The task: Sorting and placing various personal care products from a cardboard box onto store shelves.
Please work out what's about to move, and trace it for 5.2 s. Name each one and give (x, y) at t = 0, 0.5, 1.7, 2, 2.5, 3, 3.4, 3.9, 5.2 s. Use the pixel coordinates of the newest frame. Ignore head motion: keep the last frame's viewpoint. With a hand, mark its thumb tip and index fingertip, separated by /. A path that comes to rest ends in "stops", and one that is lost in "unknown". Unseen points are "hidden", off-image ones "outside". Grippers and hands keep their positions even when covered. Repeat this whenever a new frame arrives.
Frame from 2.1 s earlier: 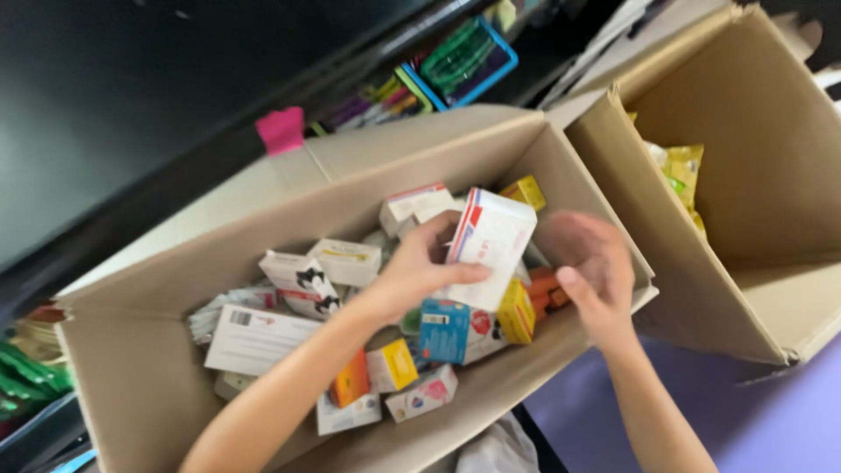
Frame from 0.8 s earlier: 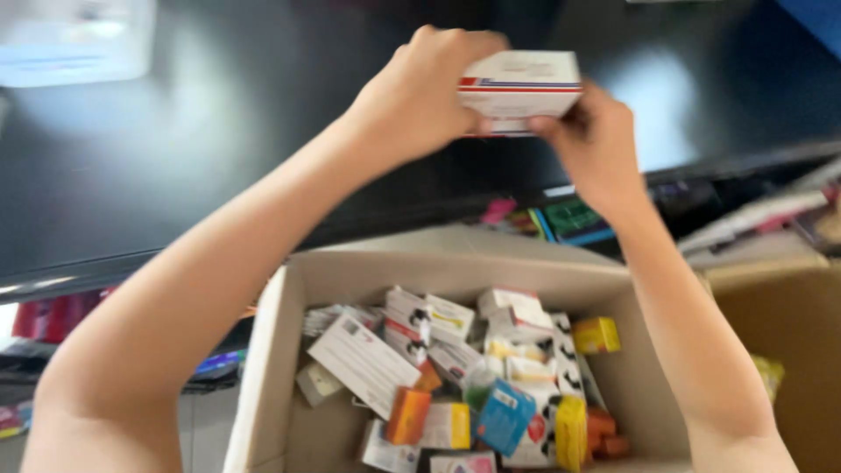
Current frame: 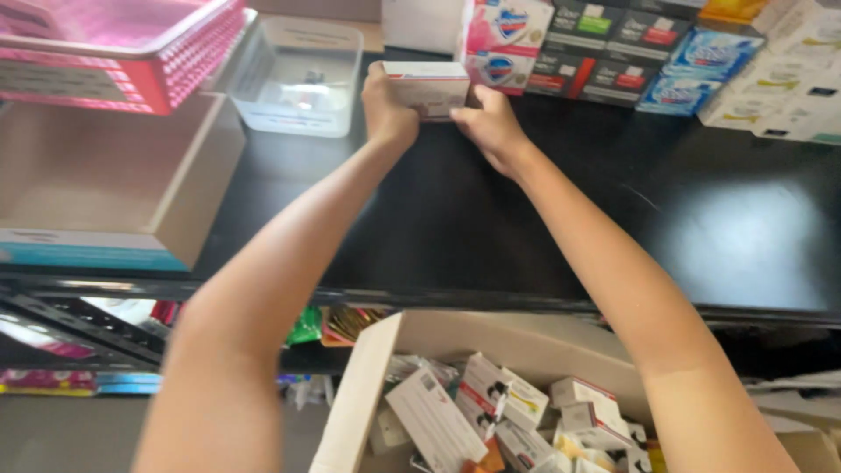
white BL soap box with red and blue stripes: (426, 89) (407, 43) hidden hidden hidden hidden hidden hidden hidden
white BL soap box with red and blue stripes: (595, 424) (595, 424) (595, 424) (595, 424) (597, 434) (660, 426) (587, 291) (400, 74) hidden
left hand: (420, 108)/(391, 71) (379, 52)/(372, 34) (568, 274)/(569, 258) (572, 425)/(578, 410) (579, 433)/(599, 411) (625, 456)/(644, 380) (538, 342)/(580, 255) (374, 86)/(370, 41) (504, 208)/(509, 202)
right hand: (452, 112)/(445, 96) (445, 112)/(437, 102) (643, 348)/(614, 329) (656, 447)/(641, 423) (625, 457)/(627, 419) (672, 449)/(712, 449) (615, 317)/(648, 252) (451, 162)/(455, 130) (587, 346)/(577, 333)

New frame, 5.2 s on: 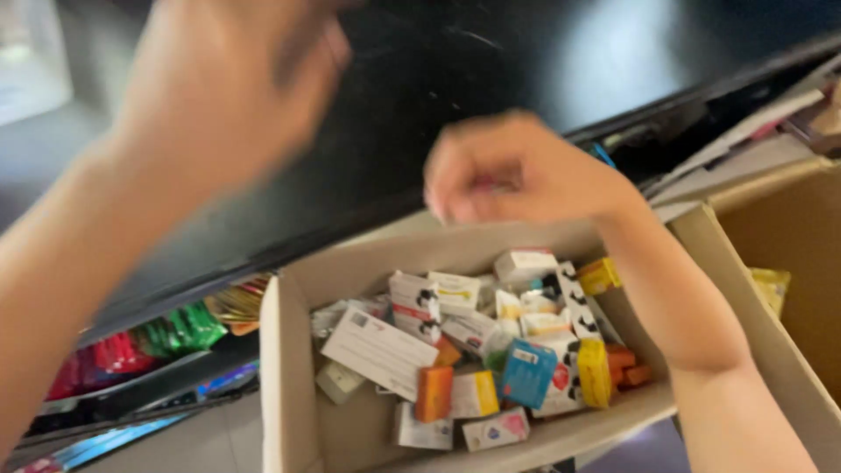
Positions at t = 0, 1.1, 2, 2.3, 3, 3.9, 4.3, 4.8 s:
white BL soap box with red and blue stripes: (526, 265) (520, 266) (520, 253) (461, 273) (420, 274) (430, 253) (430, 255) (437, 251)
Kojie-san soap triple pack: (577, 300) (577, 300) (577, 300) (565, 295) (586, 277) stops
blue soap box: (527, 373) (527, 373) (527, 373) (527, 373) (503, 342) (526, 253) (550, 260) (550, 260)
white Dr. Kaufmann soap box: (469, 328) (469, 328) (469, 328) (469, 328) (469, 328) (469, 328) (474, 289) (531, 244)
white and green sachet: (520, 305) (520, 305) (520, 305) (520, 305) (520, 305) (520, 305) (520, 305) (471, 306)
left hand: (309, 70)/(313, 60) (507, 287)/(511, 251) (505, 289)/(493, 245) (452, 308)/(446, 260) (414, 293)/(412, 248) (431, 265)/(425, 224) stops
right hand: (456, 210)/(443, 199) (541, 292)/(527, 248) (547, 287)/(523, 252) (542, 289)/(539, 280) (518, 341)/(506, 309) (519, 261)/(523, 242) (485, 308)/(484, 273) (476, 272)/(463, 240)

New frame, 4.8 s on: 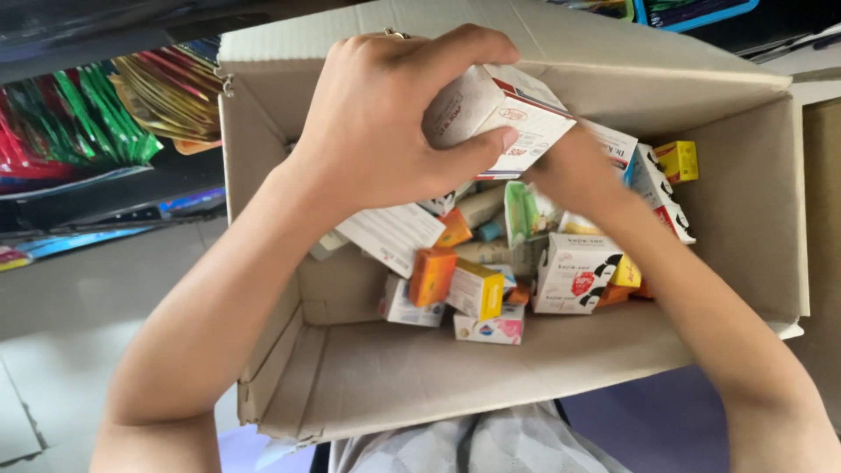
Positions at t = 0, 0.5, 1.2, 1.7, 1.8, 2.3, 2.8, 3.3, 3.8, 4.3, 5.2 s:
white BL soap box with red and blue stripes: (499, 121) (504, 122) (489, 113) (492, 75) (495, 77) (473, 98) (473, 137) (430, 141) (326, 137) (335, 143) (503, 160)
Kojie-san soap triple pack: (661, 194) (661, 194) (661, 194) (661, 194) (661, 194) (661, 194) (661, 194) (669, 187) (680, 202) (636, 237) (634, 256)
Kojie-san soap twin pack: (577, 275) (577, 275) (577, 275) (577, 275) (584, 264) (510, 199) (537, 211) stops
Kojie-san soap twin pack: (444, 201) (375, 227) (402, 227) stops
white and green sachet: (526, 210) (556, 191) (544, 214) (442, 193) stops
white and green sachet: (578, 225) (578, 225) (578, 225) (578, 225) (578, 225) (578, 225) (578, 260) (550, 274) (550, 274) hidden hidden
left hand: (489, 142)/(493, 67) (497, 150)/(505, 70) (491, 127)/(494, 64) (449, 95)/(447, 40) (446, 95)/(446, 40) (435, 120)/(435, 65) (458, 151)/(452, 90) (420, 160)/(411, 101) (308, 158)/(318, 137) (318, 169)/(320, 130) (487, 173)/(485, 117)
right hand: (525, 165)/(516, 118) (392, 237)/(373, 207) (548, 223)/(535, 191) (524, 207)/(520, 169) (558, 251)/(546, 210) (496, 181)/(500, 143) (598, 252)/(613, 216) (642, 199)/(684, 158) (605, 229)/(619, 206) (544, 289)/(561, 273) (632, 138)/(649, 136)

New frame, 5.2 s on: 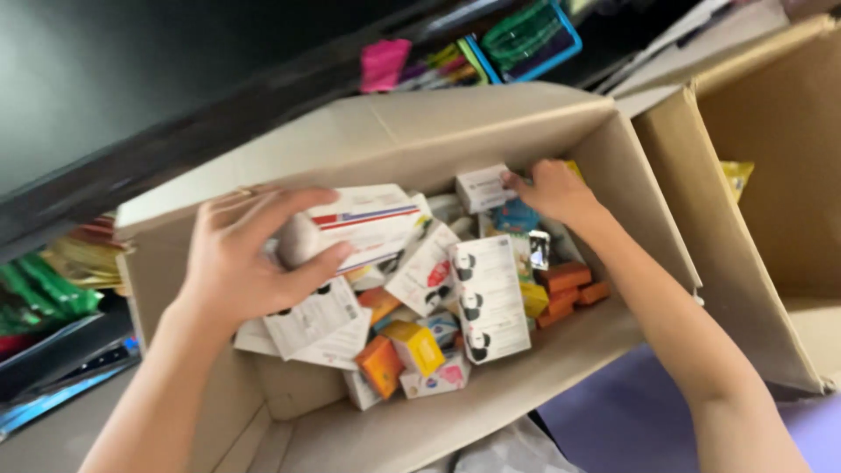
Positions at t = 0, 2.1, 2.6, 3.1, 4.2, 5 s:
white BL soap box with red and blue stripes: (352, 230) outside outside outside outside hidden
white Dr. Kaufmann soap box: (485, 188) (415, 225) stops
left hand: (343, 242)/(327, 199) outside outside outside outside unknown
right hand: (503, 187)/(518, 183) outside outside outside outside outside

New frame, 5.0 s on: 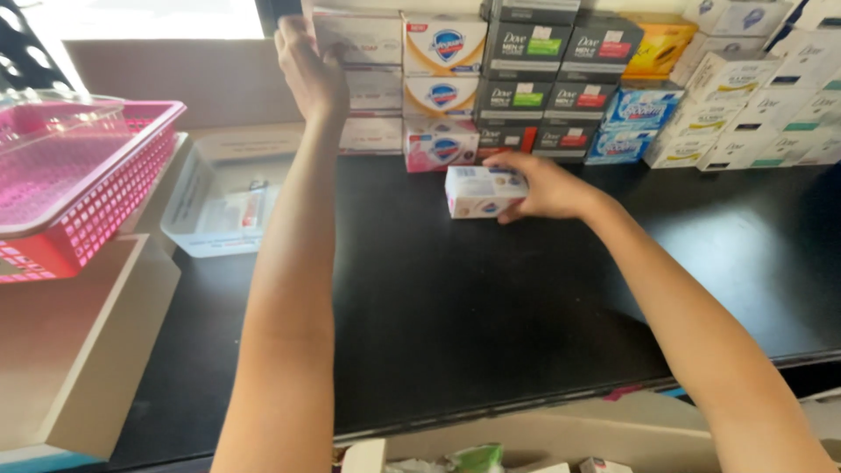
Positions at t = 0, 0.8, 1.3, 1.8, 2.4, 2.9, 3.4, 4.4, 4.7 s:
white BL soap box with red and blue stripes: (359, 37) (330, 43) (330, 43) (330, 43) hidden hidden hidden hidden hidden
white sulfur soap box with yellow stripe: outside outside outside outside outside outside (532, 460) (534, 451) (525, 439)
pink and white Safeguard soap box: (485, 192) (421, 106) (411, 97) (412, 107) (410, 182) hidden hidden hidden hidden
left hand: (328, 54)/(306, 28) (390, 105)/(372, 76) (405, 111)/(368, 98) (422, 122)/(378, 116) (515, 266)/(518, 232) outside outside/(519, 446) (540, 457)/(535, 423) (535, 447)/(526, 413)
right hand: (502, 223)/(486, 164) (441, 116)/(452, 113) (434, 133)/(445, 106) (432, 146)/(443, 112) (584, 297)/(568, 282) outside (638, 449)/(634, 436) outside outside

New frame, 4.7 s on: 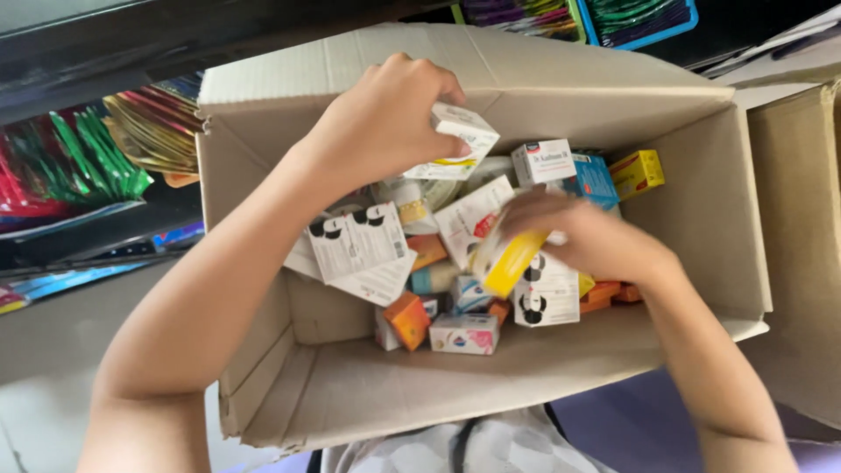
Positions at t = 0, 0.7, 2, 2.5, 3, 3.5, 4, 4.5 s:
white sulfur soap box with yellow stripe: (453, 145) (436, 182) (424, 174) (423, 170) (416, 166) (447, 177) (456, 178) hidden
yellow and white soap box: (510, 256) (535, 163) (511, 152) stops
orange soap box: (407, 321) (407, 321) (418, 256) (433, 231) stops
pink and white Safeguard soap box: (389, 328) (389, 328) (389, 328) (382, 325) (375, 332) (405, 312) (513, 220) (472, 188)
left hand: (465, 151)/(456, 108) (443, 177)/(449, 142) (426, 169)/(413, 145) (426, 160)/(404, 141) (416, 161)/(402, 140) (449, 173)/(443, 154) (449, 174)/(440, 153) (475, 219)/(503, 157)
right hand: (542, 253)/(505, 241) (573, 170)/(558, 153) (424, 269)/(423, 241) (415, 332)/(409, 326) (403, 336)/(390, 334) (423, 321)/(407, 325) (552, 221)/(555, 219) (512, 233)/(521, 214)

